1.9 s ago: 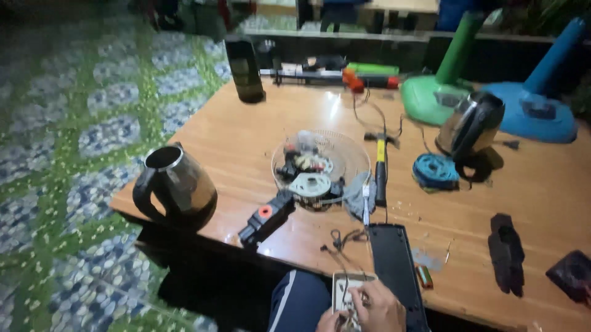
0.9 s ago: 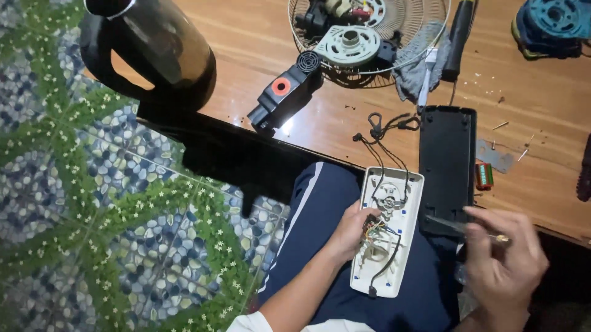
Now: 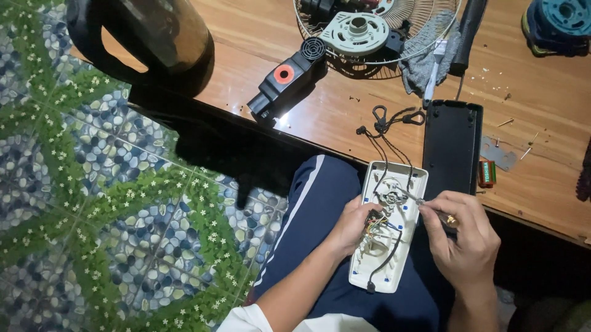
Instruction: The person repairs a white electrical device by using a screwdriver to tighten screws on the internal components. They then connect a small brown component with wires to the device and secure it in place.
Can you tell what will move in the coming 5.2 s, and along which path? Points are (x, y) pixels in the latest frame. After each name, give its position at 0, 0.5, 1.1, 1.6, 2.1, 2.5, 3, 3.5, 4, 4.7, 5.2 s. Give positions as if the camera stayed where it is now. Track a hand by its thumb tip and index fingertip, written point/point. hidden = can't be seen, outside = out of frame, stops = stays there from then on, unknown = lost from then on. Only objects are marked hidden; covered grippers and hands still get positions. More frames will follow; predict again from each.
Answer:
clear-handled screwdriver: (428, 207) (425, 204) (421, 203) (417, 194) (413, 192) (412, 190) (414, 192) (409, 191) (416, 181) (418, 193) (421, 197)
right hand: (425, 206)/(432, 205) (420, 206)/(426, 203) (415, 208)/(421, 201) (404, 195)/(421, 189) (403, 195)/(437, 209) (401, 196)/(437, 206) (403, 200)/(422, 184) (398, 195)/(430, 204) (408, 183)/(443, 199) (426, 211)/(426, 195) (430, 216)/(427, 198)

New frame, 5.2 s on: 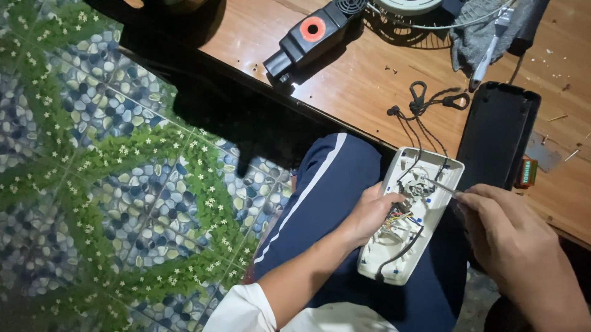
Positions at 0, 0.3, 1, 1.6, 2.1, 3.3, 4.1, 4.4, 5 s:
clear-handled screwdriver: (456, 195) (454, 193) (441, 190) (445, 189) (444, 188) (450, 193) (443, 185) stops
right hand: (464, 217)/(464, 197) (465, 223)/(463, 196) (442, 206)/(465, 218) (451, 206)/(465, 206) (448, 204)/(465, 203) (442, 203)/(460, 193) (444, 198)/(452, 193) (450, 200)/(467, 202) (442, 204)/(470, 208)

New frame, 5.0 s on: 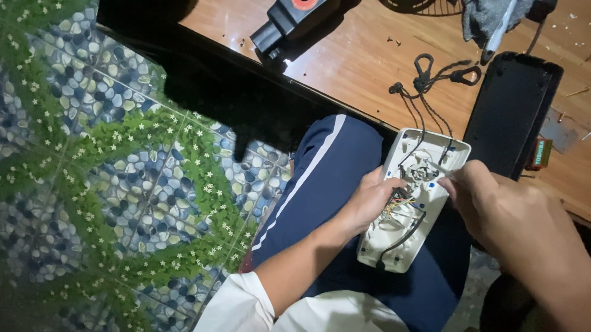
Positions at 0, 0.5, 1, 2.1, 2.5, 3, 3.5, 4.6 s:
clear-handled screwdriver: (450, 173) (453, 173) (455, 187) (460, 184) (461, 175) (464, 178) (474, 179) hidden
left hand: (403, 183)/(406, 176) (404, 182)/(409, 172) (406, 182)/(409, 176) (424, 191)/(417, 177) (418, 200)/(415, 179) (417, 199)/(413, 178) (420, 196)/(412, 178) (409, 163)/(416, 168)
right hand: (447, 190)/(478, 194) (448, 188)/(479, 193) (441, 196)/(462, 195) (445, 189)/(458, 175) (444, 174)/(454, 168) (442, 171)/(460, 168) (457, 172)/(465, 170) (421, 192)/(421, 167)

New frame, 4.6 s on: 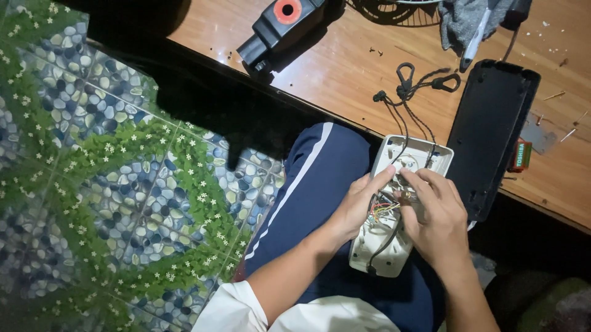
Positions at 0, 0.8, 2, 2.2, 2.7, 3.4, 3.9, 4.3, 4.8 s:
clear-handled screwdriver: hidden (564, 144) (561, 138) (515, 197) (412, 223) (411, 220) (417, 222) (417, 222) (410, 223)
left hand: (392, 169)/(401, 173) (396, 171)/(408, 178) (394, 173)/(406, 181) (394, 173)/(407, 180) (392, 171)/(398, 183) (393, 173)/(399, 186) (394, 173)/(386, 193) (394, 172)/(383, 191) (393, 172)/(397, 186)
right hand: (407, 196)/(405, 172) (548, 145)/(558, 132) (562, 135)/(571, 142) (495, 171)/(512, 172) (402, 201)/(404, 199) (400, 203)/(401, 197) (409, 204)/(405, 197) (402, 198)/(408, 197) (401, 198)/(407, 197)

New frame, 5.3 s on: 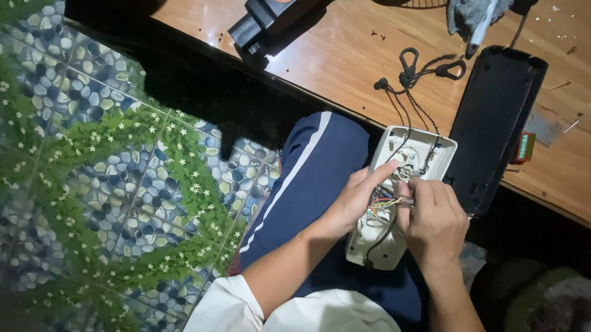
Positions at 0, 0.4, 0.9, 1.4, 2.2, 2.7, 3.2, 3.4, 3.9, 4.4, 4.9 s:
clear-handled screwdriver: (406, 201) (402, 199) (412, 197) (513, 249) (438, 225) (439, 223) (437, 223) (438, 224) (437, 221) stops
left hand: (404, 163)/(403, 181) (400, 166)/(404, 189) (393, 163)/(389, 182) (393, 164)/(403, 175) (393, 164)/(398, 178) (393, 163)/(396, 178) (393, 164)/(401, 176) (393, 165)/(401, 177) (393, 164)/(400, 176) (393, 163)/(393, 180) (392, 163)/(393, 179)
right hand: (404, 181)/(412, 185) (399, 183)/(412, 193) (389, 192)/(414, 193) (505, 248)/(521, 222) (438, 230)/(450, 226) (437, 227)/(450, 223) (435, 227)/(448, 226) (435, 229)/(448, 226) (435, 225)/(448, 222) (435, 221)/(452, 220) (434, 220)/(450, 218)

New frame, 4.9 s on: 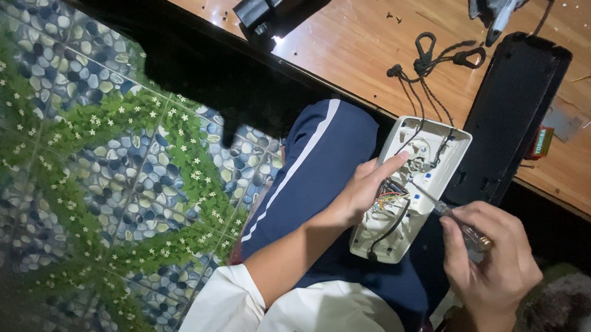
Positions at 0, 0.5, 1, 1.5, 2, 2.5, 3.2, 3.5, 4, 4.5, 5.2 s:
clear-handled screwdriver: (450, 214) (447, 213) (444, 210) (441, 207) (443, 207) (442, 209) (441, 206) (442, 206) (438, 207) stops
left hand: (404, 155)/(403, 172) (404, 156)/(405, 172) (402, 155)/(414, 164) (404, 157)/(407, 157) (402, 156)/(407, 165) (403, 155)/(406, 160) (402, 157)/(403, 172) (403, 155)/(406, 161) (401, 157)/(410, 165) (403, 157)/(405, 167) (401, 156)/(397, 177)
right hand: (447, 215)/(464, 215) (435, 220)/(454, 213) (436, 217)/(460, 214) (431, 211)/(467, 236) (436, 213)/(467, 196) (438, 222)/(469, 200) (425, 213)/(471, 236) (431, 216)/(456, 217) (426, 215)/(460, 232) (423, 211)/(459, 228) (420, 218)/(449, 219)

